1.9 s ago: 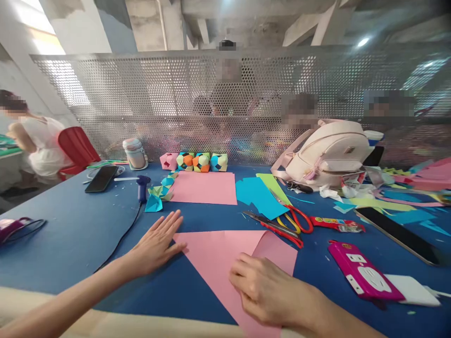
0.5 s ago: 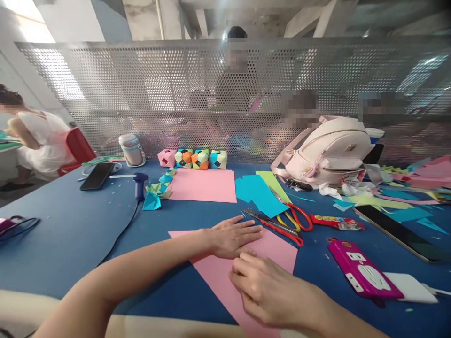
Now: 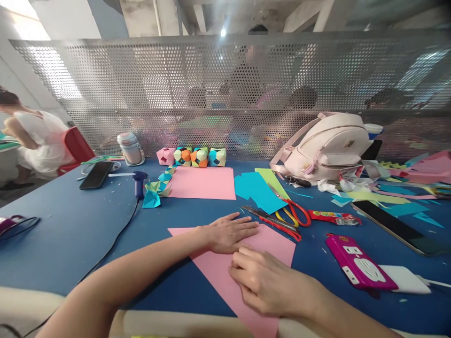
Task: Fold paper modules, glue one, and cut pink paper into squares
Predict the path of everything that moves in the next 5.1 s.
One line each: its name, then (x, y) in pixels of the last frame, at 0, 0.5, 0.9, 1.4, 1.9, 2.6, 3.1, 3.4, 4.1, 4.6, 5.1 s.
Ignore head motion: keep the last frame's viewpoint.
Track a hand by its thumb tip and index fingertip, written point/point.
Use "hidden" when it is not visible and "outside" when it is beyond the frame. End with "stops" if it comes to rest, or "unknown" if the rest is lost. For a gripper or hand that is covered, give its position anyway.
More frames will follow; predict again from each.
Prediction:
folded pink paper sheet: (233, 259) (233, 259) (233, 260) (221, 249) (214, 244) (215, 244) (214, 244) (213, 244) (227, 251) (213, 243) (229, 206)
left hand: (249, 248)/(258, 231) (183, 237)/(189, 221) (186, 233)/(187, 233) (176, 223)/(173, 226) (174, 230)/(180, 230) (201, 271)/(198, 272) (201, 272)/(197, 272) (199, 273)/(198, 272) (171, 260)/(196, 250) (179, 250)/(193, 240) (170, 202)/(177, 204)
right hand: (247, 286)/(240, 287) (247, 286)/(242, 288) (246, 283)/(242, 287) (226, 266)/(224, 270) (216, 262)/(215, 265) (234, 249)/(235, 222) (214, 252)/(216, 224) (232, 237)/(232, 219) (247, 220)/(245, 214) (249, 214)/(244, 214) (258, 217)/(240, 220)

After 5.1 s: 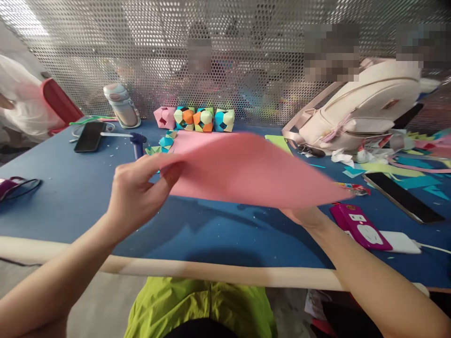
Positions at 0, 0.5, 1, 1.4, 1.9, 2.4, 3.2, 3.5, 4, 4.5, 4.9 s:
folded pink paper sheet: (243, 172) (220, 179) (217, 190) (218, 199) (214, 206) (212, 207) (210, 214) (209, 215) (212, 213) (216, 137) (231, 190)
left hand: (177, 166)/(184, 167) (206, 167)/(202, 173) (204, 183)/(205, 183) (202, 188)/(202, 189) (196, 188)/(197, 190) (197, 186)/(199, 187) (188, 187)/(196, 193) (201, 190)/(202, 190) (198, 192)/(195, 193) (197, 203)/(202, 214) (219, 236)/(221, 235)
right hand: (273, 184)/(249, 186) (282, 163)/(263, 174) (253, 183)/(255, 182) (252, 188)/(252, 180) (251, 195)/(253, 190) (251, 196)/(254, 198) (252, 206)/(242, 208) (253, 206)/(240, 207) (258, 199)/(243, 193) (267, 178)/(258, 171) (274, 170)/(265, 169)

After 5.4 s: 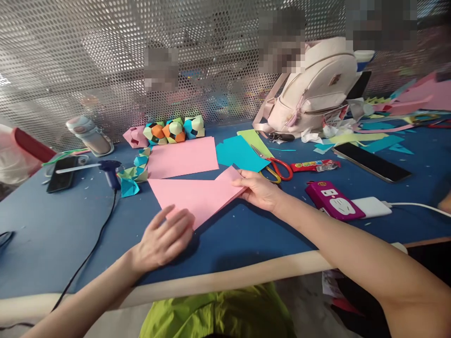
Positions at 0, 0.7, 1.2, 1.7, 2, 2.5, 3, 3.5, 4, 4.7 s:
folded pink paper sheet: (197, 197) (197, 189) (230, 192) (215, 150) (171, 153) (143, 152) (176, 189) (201, 214) (197, 208) (198, 207)
left hand: (184, 231)/(193, 229) (171, 181)/(160, 157) (224, 187)/(220, 181) (229, 184)/(226, 172) (189, 177)/(186, 178) (153, 190)/(150, 187) (154, 216)/(153, 201) (161, 257)/(172, 254) (163, 229)/(162, 237) (164, 232)/(163, 226)
right hand: (231, 183)/(229, 174) (234, 176)/(234, 162) (247, 177)/(242, 159) (212, 151)/(175, 126) unknown

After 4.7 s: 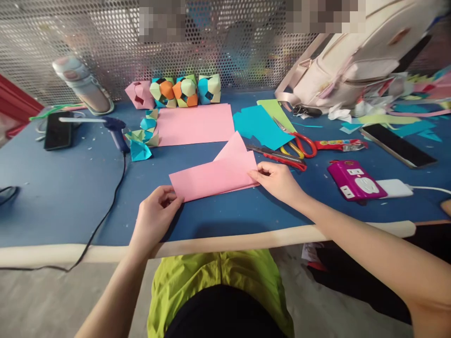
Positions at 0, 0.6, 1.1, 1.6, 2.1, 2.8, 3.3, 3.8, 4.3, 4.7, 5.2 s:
folded pink paper sheet: (217, 175) (221, 172) (223, 172) (222, 173) (221, 172) (220, 173) (222, 173) (222, 172) (223, 194) stops
stack of blue and purple paper sheets: hidden hidden hidden hidden (231, 110) (232, 109) (229, 108) (215, 104) (211, 105) (206, 97) (204, 104)
left hand: (183, 196)/(179, 192) (185, 187)/(181, 190) (184, 189)/(182, 190) (182, 190)/(180, 188) (182, 191)/(185, 196) (181, 190)/(183, 195) (182, 191)/(185, 196) (182, 191)/(186, 195) (171, 154)/(168, 152) (190, 118)/(193, 123) (175, 105)/(180, 107)
right hand: (249, 172)/(256, 180) (251, 175)/(260, 180) (253, 177)/(260, 181) (251, 176)/(260, 184) (250, 177)/(255, 177) (242, 138)/(244, 133) (225, 133)/(229, 124) (229, 137)/(231, 131) (250, 117)/(248, 121) (249, 114)/(242, 116) (241, 128)/(232, 124)

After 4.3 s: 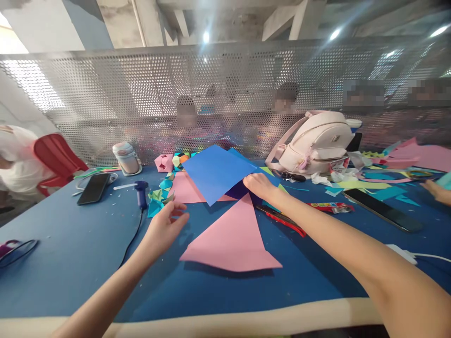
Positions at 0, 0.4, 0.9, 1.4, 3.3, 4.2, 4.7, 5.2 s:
stack of blue and purple paper sheets: (220, 173) (216, 168) (215, 173) (218, 172) (219, 177) (226, 175) (214, 154) (211, 168)
left hand: (189, 214)/(186, 211) (203, 181)/(205, 185) (194, 174)/(197, 175) (187, 163)/(181, 162) (215, 190)/(212, 182) (222, 193)/(217, 192) (192, 162)/(184, 150) (194, 174)/(191, 167)
right hand: (250, 183)/(249, 185) (249, 181)/(244, 182) (244, 191)/(236, 187) (240, 190)/(231, 185) (257, 167)/(259, 163) (236, 157)/(236, 155) (233, 135)/(227, 132) (247, 158)/(252, 144)

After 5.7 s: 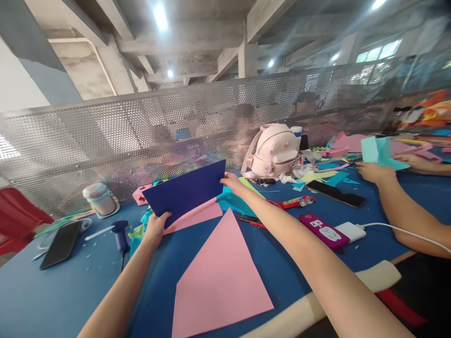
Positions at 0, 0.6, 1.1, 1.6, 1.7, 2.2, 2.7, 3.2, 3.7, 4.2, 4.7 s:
stack of blue and purple paper sheets: (187, 192) (190, 179) (218, 150) (231, 149) (230, 151) (224, 160) (220, 158) (221, 163) stops
left hand: (171, 211)/(170, 208) (174, 199)/(172, 197) (194, 166)/(191, 164) (205, 162)/(207, 160) (205, 163)/(206, 160) (207, 165)/(202, 162) (211, 176)/(209, 164) (196, 214)/(202, 204) (187, 259)/(190, 247) (185, 266)/(189, 257) (186, 268)/(190, 260)

